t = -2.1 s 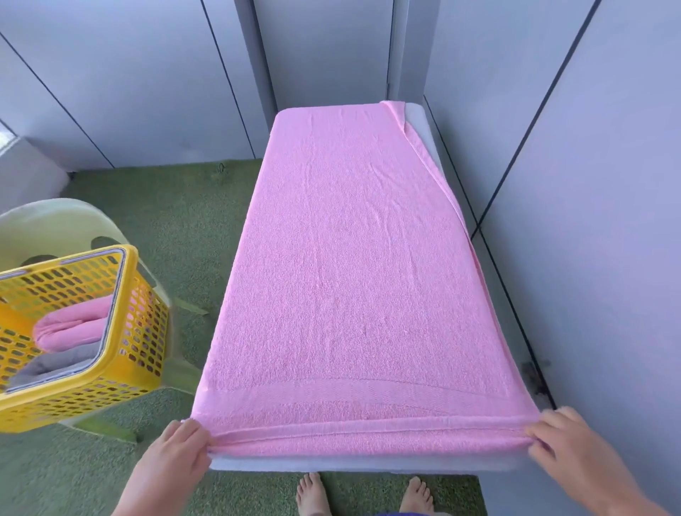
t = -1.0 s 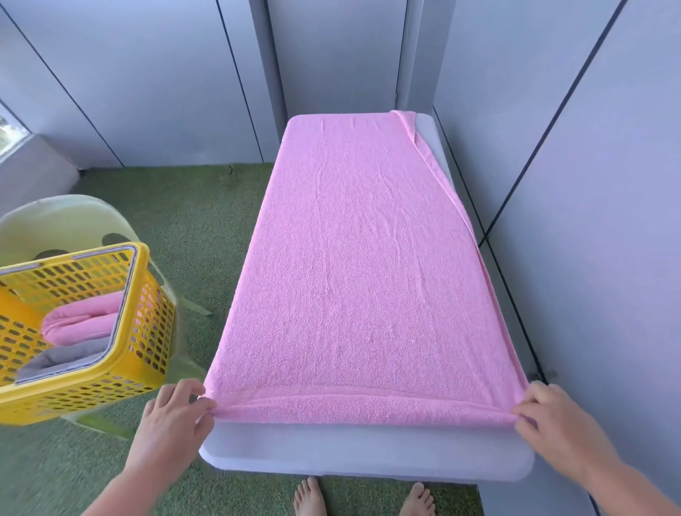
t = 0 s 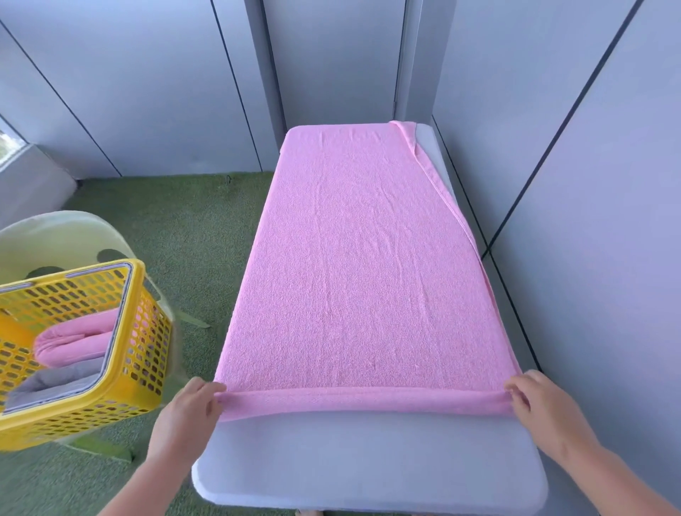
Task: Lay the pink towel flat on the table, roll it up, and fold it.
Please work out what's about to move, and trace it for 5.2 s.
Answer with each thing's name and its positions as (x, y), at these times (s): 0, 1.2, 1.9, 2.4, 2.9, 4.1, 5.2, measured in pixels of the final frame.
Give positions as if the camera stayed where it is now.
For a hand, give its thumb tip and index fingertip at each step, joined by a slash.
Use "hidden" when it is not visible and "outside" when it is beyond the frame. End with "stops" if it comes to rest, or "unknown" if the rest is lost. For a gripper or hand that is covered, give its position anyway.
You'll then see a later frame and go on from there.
left hand: (214, 403)/(223, 395) (225, 411)/(229, 400) (229, 408)/(236, 389) (227, 390)/(240, 380) (246, 396)/(249, 396) (248, 393)/(260, 369) (247, 374)/(250, 376)
right hand: (519, 400)/(508, 400) (508, 407)/(507, 412) (507, 407)/(490, 387) (502, 387)/(492, 384) (486, 380)/(500, 401) (487, 394)/(469, 370) (481, 362)/(473, 368)

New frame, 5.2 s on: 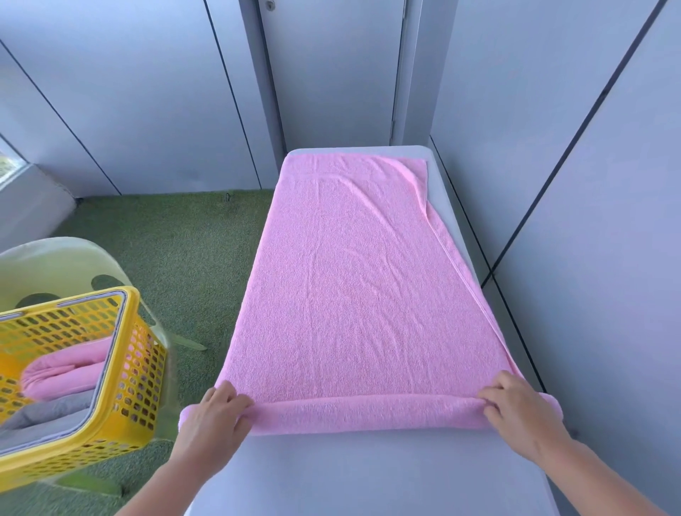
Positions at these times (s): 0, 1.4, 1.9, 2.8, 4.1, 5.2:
large pink towel: (364, 302) (361, 308) (360, 306) (361, 318) stops
left hand: (243, 416)/(247, 418) (242, 416)/(245, 422) (245, 424)/(249, 417) (243, 419)/(237, 431) (242, 435)/(249, 423) (418, 363)/(423, 340)
right hand: (491, 403)/(483, 408) (491, 402)/(489, 415) (493, 413)/(498, 423) (494, 409)/(502, 415) (488, 417)/(483, 422) (450, 395)/(445, 361)

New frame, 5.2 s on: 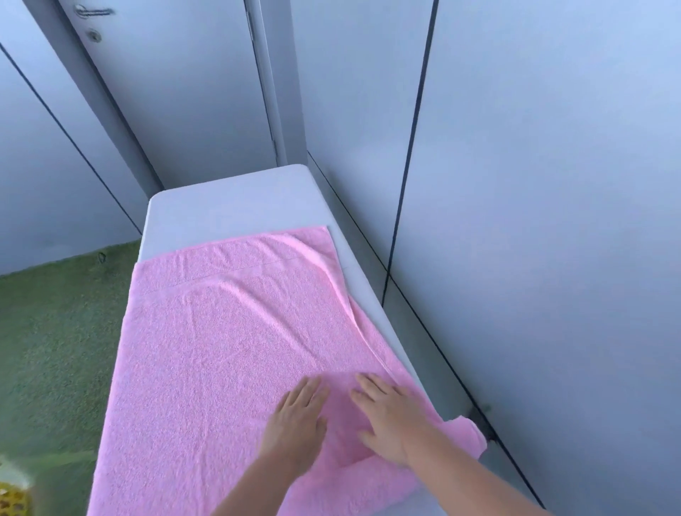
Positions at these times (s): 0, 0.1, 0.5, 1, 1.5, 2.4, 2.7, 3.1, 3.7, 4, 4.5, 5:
large pink towel: (250, 378) (257, 368) (274, 332) (273, 306) (262, 314) (260, 414) (252, 421) (254, 420) (257, 408) (257, 401) (252, 394) (253, 403)
left hand: (324, 408)/(328, 376) (331, 385)/(335, 357) (365, 318)/(381, 298) (349, 262)/(339, 252) (335, 266)/(332, 252) outside outside outside outside outside outside outside
right hand: (364, 429)/(355, 390) (392, 410)/(380, 382) (414, 353)/(419, 357) (400, 393)/(399, 379) (388, 340)/(386, 324) outside/(382, 471) (429, 502)/(404, 476) (419, 472)/(397, 457) (407, 446)/(390, 435) (404, 473)/(382, 453) (401, 459)/(377, 424) (387, 425)/(375, 416)

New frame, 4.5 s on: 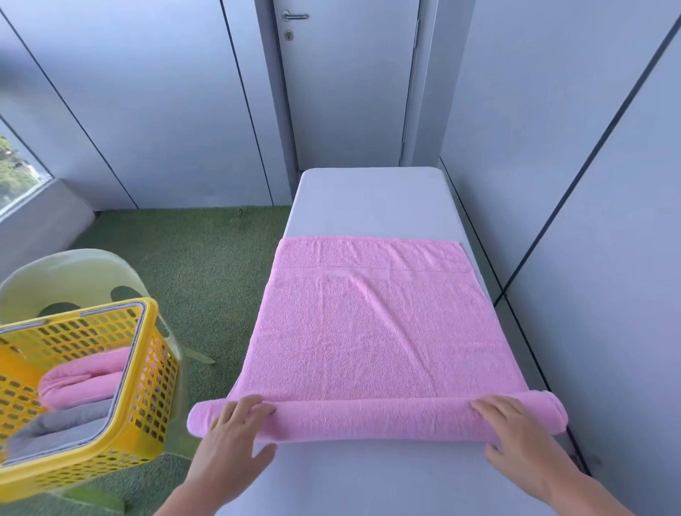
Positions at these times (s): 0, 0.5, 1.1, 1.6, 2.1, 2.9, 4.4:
large pink towel: (375, 347) (375, 354) (374, 357) (371, 355) (372, 357) (370, 366) (368, 388)
left hand: (269, 450)/(273, 419) (260, 420)/(264, 411) (261, 427)/(260, 418) (256, 435)/(260, 421) (263, 442)/(273, 406) (262, 436)/(264, 422) (255, 416)/(258, 413)
right hand: (498, 457)/(477, 417) (489, 421)/(478, 409) (483, 415)/(475, 408) (487, 432)/(487, 426) (485, 438)/(467, 403) (475, 423)/(473, 419) (469, 400)/(459, 406)

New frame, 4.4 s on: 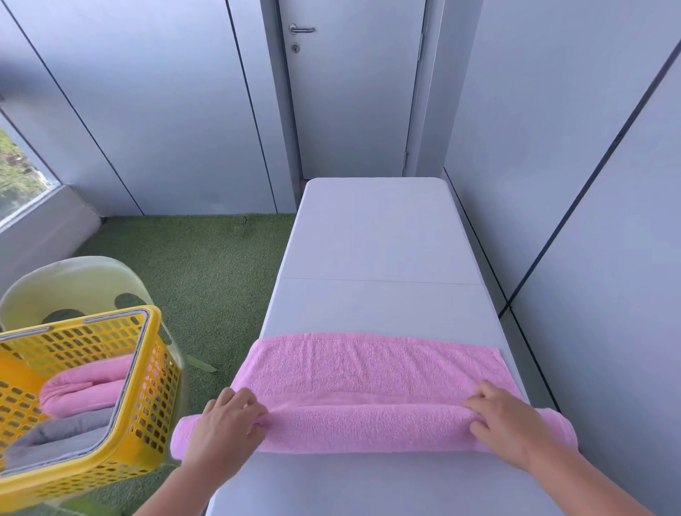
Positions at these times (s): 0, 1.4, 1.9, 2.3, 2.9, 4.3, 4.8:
large pink towel: (372, 402) (371, 411) (371, 409) (379, 388) (376, 388) (399, 359) (401, 372)
left hand: (258, 429)/(261, 426) (262, 420)/(268, 407) (270, 429)/(271, 413) (303, 416)/(300, 372) (310, 416)/(322, 374) (389, 367)/(397, 365) (356, 401)/(371, 334)
right hand: (475, 416)/(465, 423) (473, 413)/(455, 402) (469, 417)/(464, 412) (465, 413)/(458, 373) (441, 409)/(422, 371) (410, 399)/(410, 345) (443, 402)/(428, 337)

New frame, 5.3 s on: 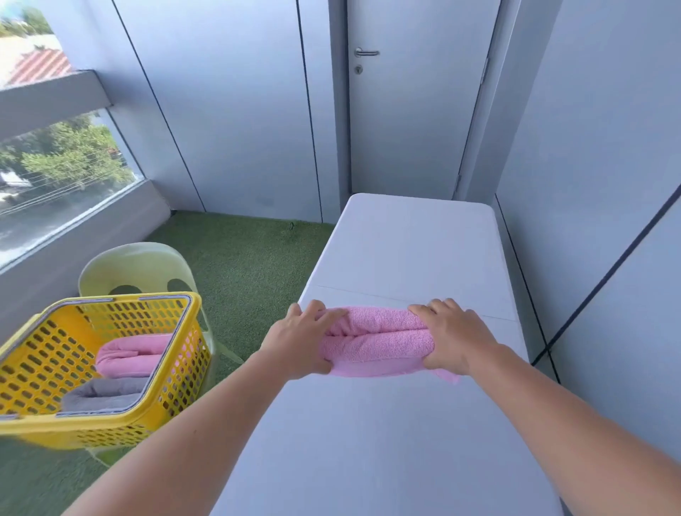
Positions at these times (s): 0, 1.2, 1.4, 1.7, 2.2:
large pink towel: (378, 342) (26, 367) (67, 347) (91, 347) (111, 355)
left hand: (331, 368)/(345, 310) outside (19, 371)/(40, 326) (48, 364)/(76, 325) (74, 371)/(99, 337)
right hand: (422, 359)/(411, 308) (66, 368)/(71, 328) (99, 350)/(108, 314) (118, 357)/(132, 320) (134, 367)/(149, 331)

